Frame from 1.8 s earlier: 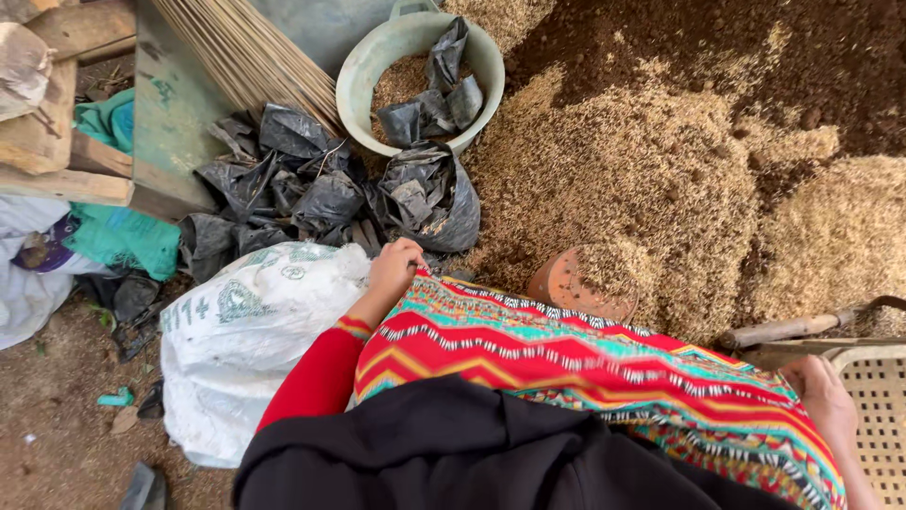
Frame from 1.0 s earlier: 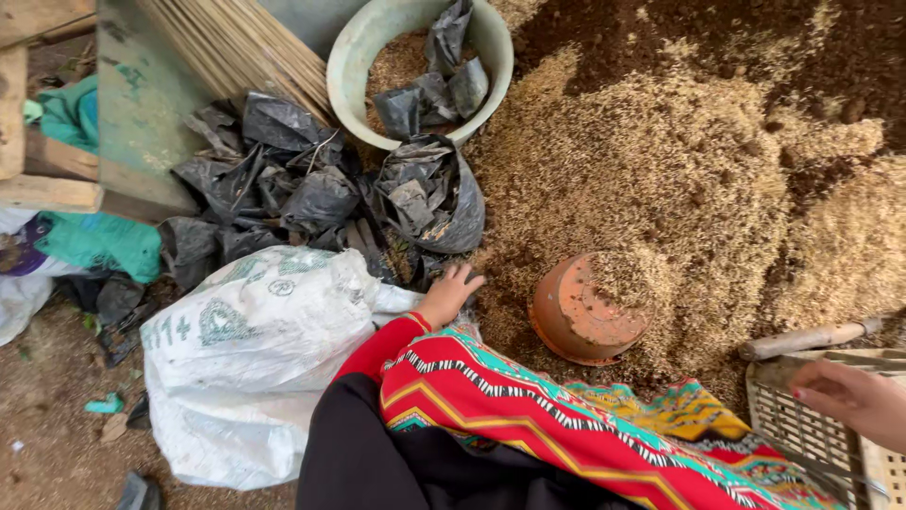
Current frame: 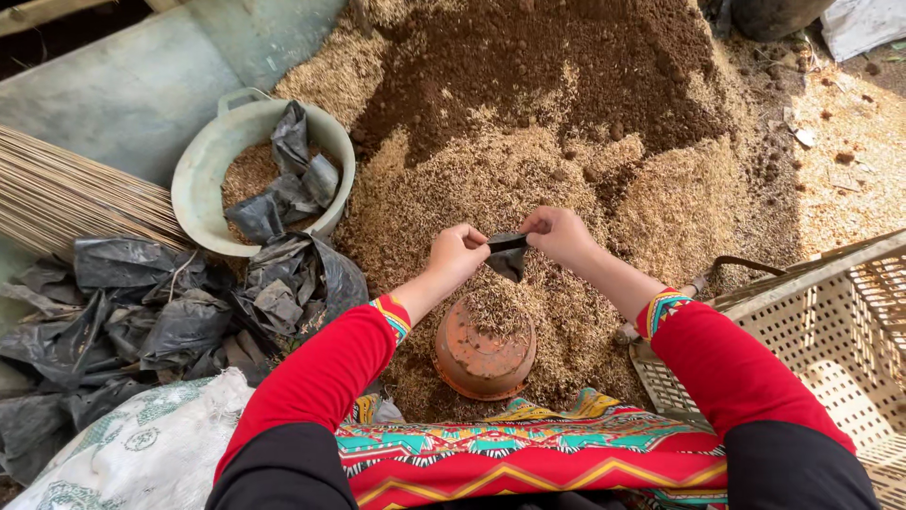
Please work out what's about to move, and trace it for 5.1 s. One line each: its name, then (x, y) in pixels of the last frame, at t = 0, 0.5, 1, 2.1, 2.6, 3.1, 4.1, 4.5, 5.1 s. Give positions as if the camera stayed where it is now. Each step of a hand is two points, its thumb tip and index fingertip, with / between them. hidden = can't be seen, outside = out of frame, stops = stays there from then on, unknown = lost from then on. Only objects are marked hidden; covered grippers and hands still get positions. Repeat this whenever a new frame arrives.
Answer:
small black plastic polybag: (507, 256) (497, 235) (480, 248) (505, 297) (503, 296) (504, 293) (498, 304) (503, 294) (503, 291)
left hand: (485, 252)/(483, 246) (480, 244)/(480, 236) (462, 263)/(473, 238) (484, 287)/(497, 287) (483, 283)/(495, 284) (481, 289)/(500, 286) (488, 292)/(494, 292) (484, 288)/(499, 284) (489, 284)/(500, 277)
right hand: (529, 240)/(523, 234) (522, 227)/(520, 218) (538, 281)/(494, 270) (555, 187)/(575, 208) (549, 206)/(554, 199) (576, 186)/(577, 186) (522, 267)/(508, 232) (528, 228)/(537, 199) (519, 248)/(512, 235)

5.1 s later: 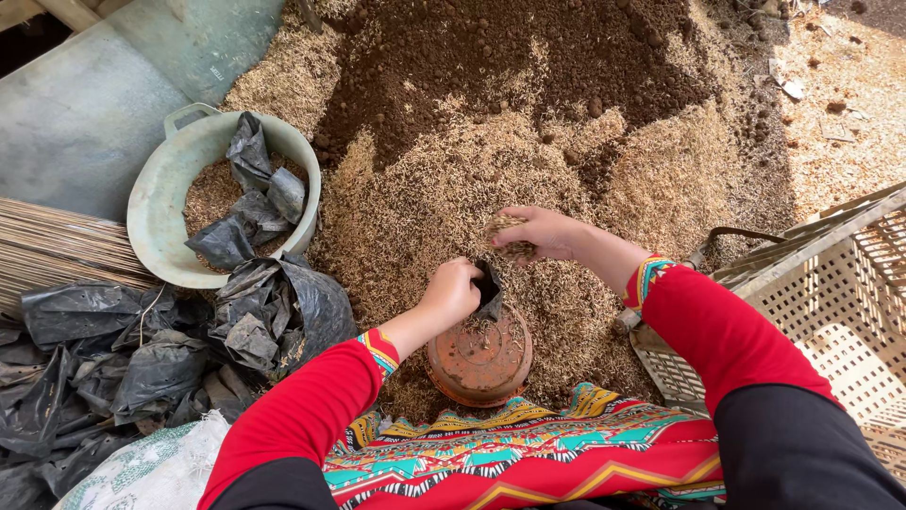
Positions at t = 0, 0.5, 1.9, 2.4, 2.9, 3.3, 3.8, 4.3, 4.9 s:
left hand: (470, 284)/(481, 276) (473, 296)/(471, 280) (470, 292)/(484, 279) (464, 293)/(481, 274) (466, 299)/(475, 285) (464, 304)/(477, 270) (474, 287)/(477, 286) (468, 293)/(474, 294) (459, 291)/(471, 286)
right hand: (496, 245)/(489, 230) (504, 294)/(482, 262) (517, 281)/(518, 222) (515, 254)/(511, 243) (504, 291)/(480, 259) (521, 294)/(504, 306) (514, 294)/(508, 249) (481, 276)/(476, 262) (497, 301)/(482, 303)

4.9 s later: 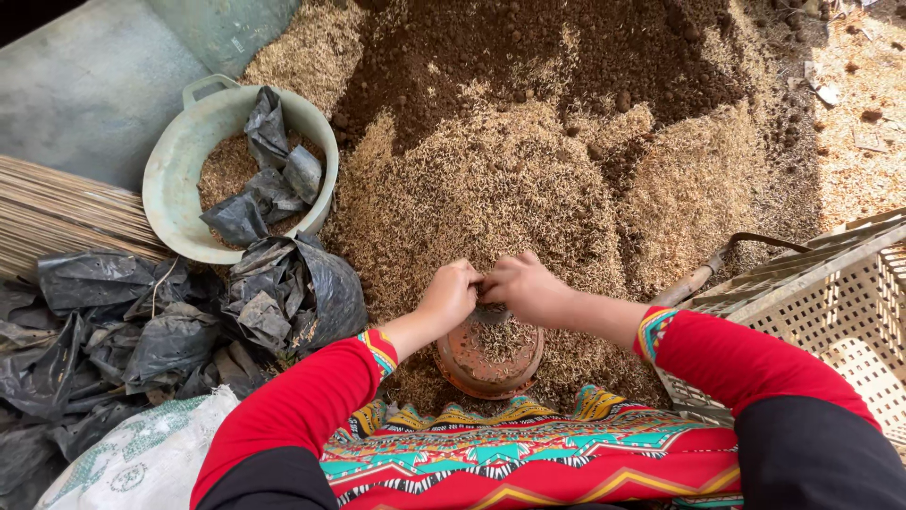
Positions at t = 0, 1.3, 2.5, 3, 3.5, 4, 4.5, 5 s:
left hand: (470, 288)/(482, 282) (472, 295)/(487, 285) (475, 308)/(477, 328) (477, 308)/(483, 328) (474, 293)/(463, 311) (470, 297)/(468, 312) (480, 321)/(475, 342) (476, 312)/(480, 333)
right hand: (509, 299)/(493, 300) (508, 306)/(491, 304) (504, 290)/(492, 279) (506, 308)/(490, 305) (517, 269)/(506, 259) (496, 298)/(477, 285) (491, 308)/(473, 293) (500, 295)/(485, 286)

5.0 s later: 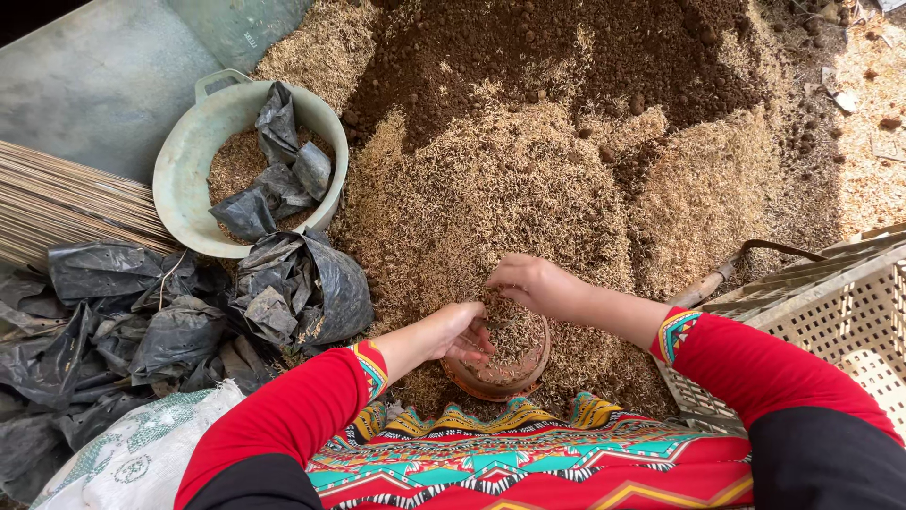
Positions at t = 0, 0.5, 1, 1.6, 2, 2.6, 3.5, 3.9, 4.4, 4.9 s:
small black plastic polybag: (500, 312) (498, 317) (498, 323) (500, 317) (499, 310) (498, 311) (586, 266) (872, 297) (788, 369) (733, 381)
left hand: (481, 312)/(484, 334) (479, 312)/(485, 331) (482, 312)/(482, 330) (481, 302)/(471, 328) (490, 292)/(471, 316) (491, 286)/(466, 305) (505, 267)/(498, 289) (531, 296)/(535, 313) (530, 314)/(533, 330) (526, 319)/(528, 335)
right hand: (506, 296)/(491, 286) (504, 306)/(487, 297) (498, 313)/(489, 307) (504, 300)/(496, 295) (508, 288)/(511, 281) (505, 290)/(511, 296) (605, 246)/(599, 262) outside/(900, 296) (818, 361)/(802, 365) (729, 366)/(720, 358)

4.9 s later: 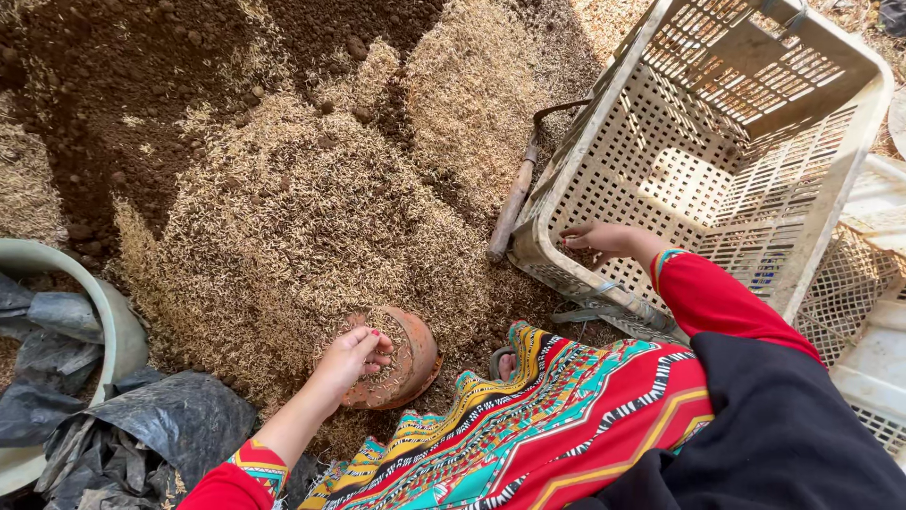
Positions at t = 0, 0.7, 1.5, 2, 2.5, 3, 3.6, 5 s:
small black plastic polybag: hidden hidden hidden outside (6, 498) (170, 359) (216, 343) (267, 311)
left hand: (375, 334)/(387, 345) (378, 337)/(390, 350) (104, 427)/(119, 427) (76, 496)/(52, 492) (6, 484)/(1, 507) (147, 330)/(173, 323) (224, 363)/(220, 347) (252, 330)/(251, 323)
right hand: (569, 242)/(563, 238) (552, 244)/(547, 241) (541, 189)/(533, 179) (356, 355)/(348, 341) (306, 404)/(311, 396) (213, 356)/(213, 352) (242, 295)/(241, 303) (295, 299)/(285, 278)

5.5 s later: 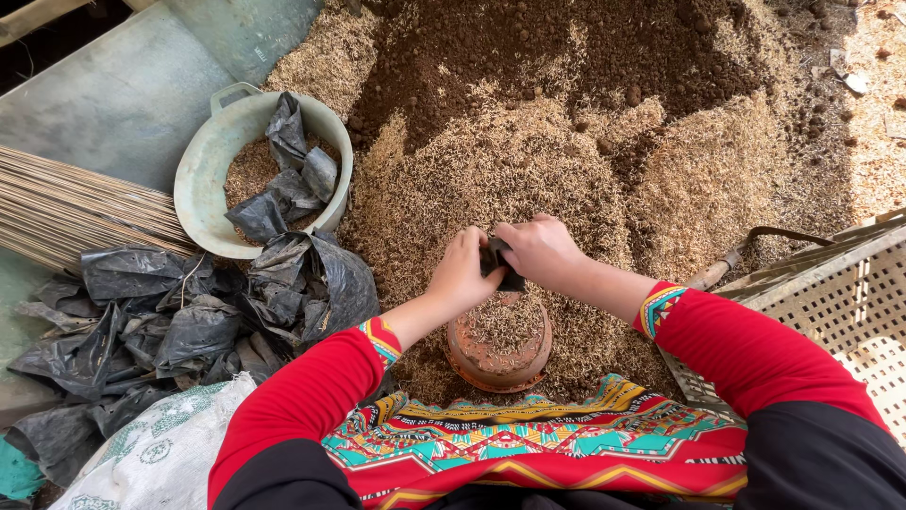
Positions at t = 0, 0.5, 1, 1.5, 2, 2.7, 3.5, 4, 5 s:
small black plastic polybag: (501, 264) (501, 254) (508, 265) (491, 262) (483, 282) (505, 292) (506, 287) (510, 293) (501, 292)
left hand: (502, 272)/(484, 245) (481, 256)/(478, 245) (490, 272)/(490, 264) (471, 262)/(474, 260) (460, 285)/(475, 269) (484, 286)/(499, 277) (488, 291)/(497, 271) (484, 292)/(502, 275) (484, 296)/(495, 269)
right hand: (506, 251)/(511, 244) (518, 253)/(525, 226) (522, 256)/(523, 243) (503, 261)/(505, 251) (500, 284)/(487, 265) (531, 246)/(528, 237) (540, 258)/(515, 239) (529, 273)/(526, 248) (526, 271)/(514, 284)

